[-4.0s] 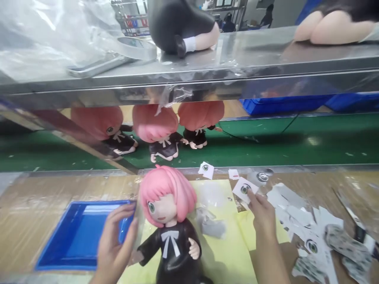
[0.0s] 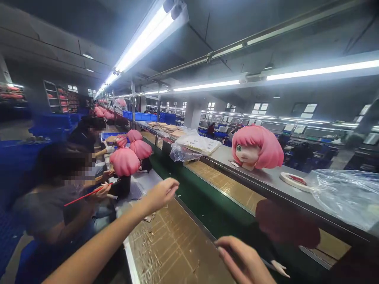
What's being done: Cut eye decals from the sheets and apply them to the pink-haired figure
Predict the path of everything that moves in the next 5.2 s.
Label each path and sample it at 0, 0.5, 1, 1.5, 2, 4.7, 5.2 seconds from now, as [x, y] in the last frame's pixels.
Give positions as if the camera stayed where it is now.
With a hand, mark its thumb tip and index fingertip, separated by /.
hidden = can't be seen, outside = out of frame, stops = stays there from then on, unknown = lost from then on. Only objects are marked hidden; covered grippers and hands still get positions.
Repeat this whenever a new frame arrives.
clear plastic bag of decal sheets: [194, 145] [192, 143] [186, 137] stops
left hand: [178, 187]/[179, 187] [192, 146]/[193, 143] [191, 139]/[192, 141] [190, 145]/[191, 143] [191, 145]/[191, 144] [192, 133]/[195, 135] [192, 133]/[195, 135]

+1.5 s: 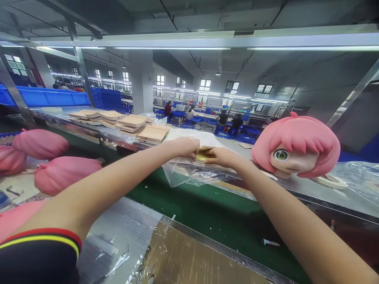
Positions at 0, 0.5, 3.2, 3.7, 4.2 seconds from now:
clear plastic bag of decal sheets: [192, 154] [193, 154] [200, 153] [197, 154] [199, 157]
left hand: [196, 160]/[194, 155] [196, 159]/[194, 156] [196, 139]/[203, 140] [196, 138]/[201, 140] [195, 141]/[201, 138]

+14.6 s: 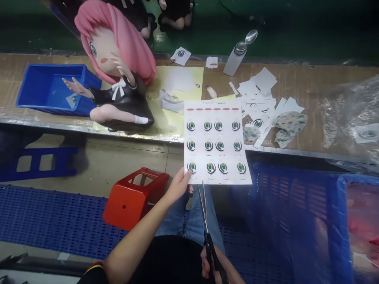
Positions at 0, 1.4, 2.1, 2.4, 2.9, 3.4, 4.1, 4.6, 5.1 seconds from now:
black-handled scissors: [207, 233] [199, 208] [199, 204] [198, 194] [196, 187] [200, 182] [201, 181] [207, 166] [207, 166]
left hand: [193, 171]/[195, 174] [191, 172]/[192, 176] [194, 166]/[195, 171] [194, 167]/[195, 172] [191, 167]/[192, 173] [194, 170]/[194, 177] [194, 149]/[196, 155] [198, 154]/[200, 160] [199, 153]/[201, 159]
right hand: [213, 269]/[200, 259] [195, 226]/[191, 228] [194, 220]/[190, 219] [192, 208]/[189, 210] [189, 200]/[186, 199] [193, 191]/[191, 201] [194, 190]/[192, 199] [206, 174]/[197, 173] [203, 172]/[196, 169]

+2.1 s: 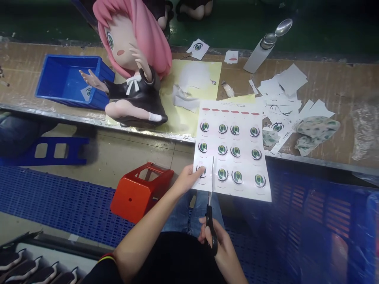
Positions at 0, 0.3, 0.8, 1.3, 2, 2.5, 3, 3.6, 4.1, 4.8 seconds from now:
white sheet of green eye decals: [231, 148] [230, 150] [225, 149] [229, 152] [228, 148] [232, 152] [233, 151] [237, 150] [242, 135] [239, 122]
black-handled scissors: [210, 207] [209, 197] [208, 190] [212, 185] [214, 184] [221, 169] [221, 169] [223, 160] [228, 147] [259, 112]
left hand: [205, 167]/[206, 172] [205, 168]/[206, 174] [203, 168]/[203, 174] [205, 171]/[204, 178] [206, 150]/[208, 156] [211, 155]/[212, 161] [212, 154]/[213, 161] [213, 156]/[213, 165] [215, 143]/[216, 153] [214, 114]/[213, 127]
right hand: [205, 224]/[198, 221] [203, 212]/[198, 211] [201, 203]/[196, 201] [205, 194]/[202, 204] [207, 194]/[203, 201] [221, 178]/[209, 175] [217, 176]/[208, 171] [219, 167]/[212, 173] [223, 156]/[215, 158] [275, 109]/[258, 125]

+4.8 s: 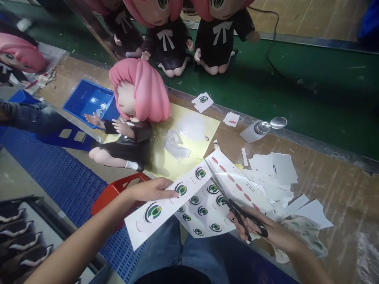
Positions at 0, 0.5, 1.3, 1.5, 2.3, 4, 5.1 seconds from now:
white sheet of green eye decals: [210, 201] [215, 194] [218, 192] [219, 193] [217, 196] [223, 213] [222, 218]
black-handled scissors: [231, 204] [236, 194] [242, 185] [243, 185] [239, 186] hidden outside
strip of three eye decals: [169, 203] [173, 198] [178, 192] [179, 190] [179, 189] [188, 140] [188, 140]
left hand: [179, 195]/[179, 201] [184, 191]/[185, 197] [189, 185]/[190, 192] [190, 184]/[191, 191] [188, 181]/[188, 191] [185, 244]/[177, 238] [184, 254]/[176, 246]
right hand: [241, 216]/[227, 215] [252, 203]/[236, 209] [261, 196]/[245, 201] [260, 194]/[245, 201] [252, 199]/[243, 206] unknown

